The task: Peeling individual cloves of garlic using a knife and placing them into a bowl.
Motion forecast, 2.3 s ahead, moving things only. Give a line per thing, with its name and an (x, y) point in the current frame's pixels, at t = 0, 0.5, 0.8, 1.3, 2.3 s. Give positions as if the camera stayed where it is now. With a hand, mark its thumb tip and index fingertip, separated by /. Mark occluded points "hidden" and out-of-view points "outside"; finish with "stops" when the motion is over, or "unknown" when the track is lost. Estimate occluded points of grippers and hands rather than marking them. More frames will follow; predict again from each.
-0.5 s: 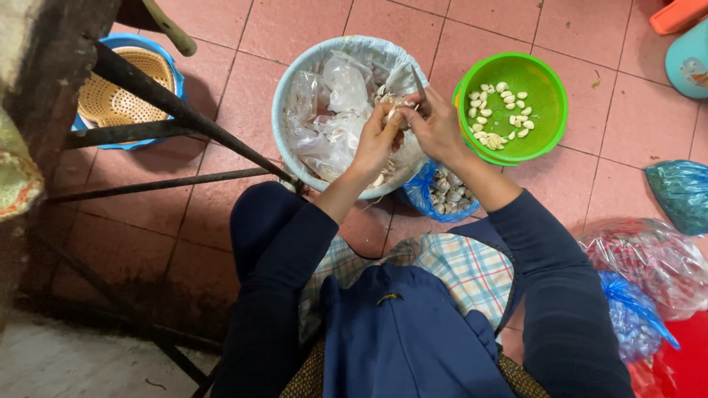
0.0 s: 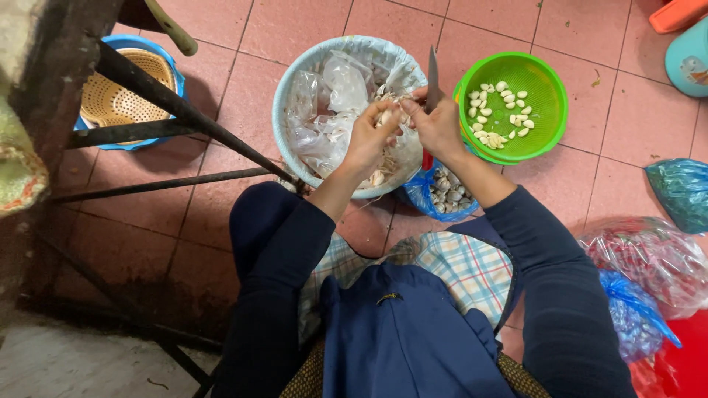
knife with red handle: (431, 105) (425, 110) (413, 112) (411, 119) (409, 126)
garlic clove: (388, 114) (393, 106) (385, 101) (379, 100) (378, 100)
left hand: (398, 113)/(398, 108) (390, 108)/(392, 94) (383, 104)/(380, 91) (384, 104)/(377, 91) (383, 104)/(375, 95)
right hand: (406, 102)/(411, 97) (406, 102)/(400, 100) (405, 101)/(395, 78) (401, 98)/(391, 86) (395, 103)/(383, 94)

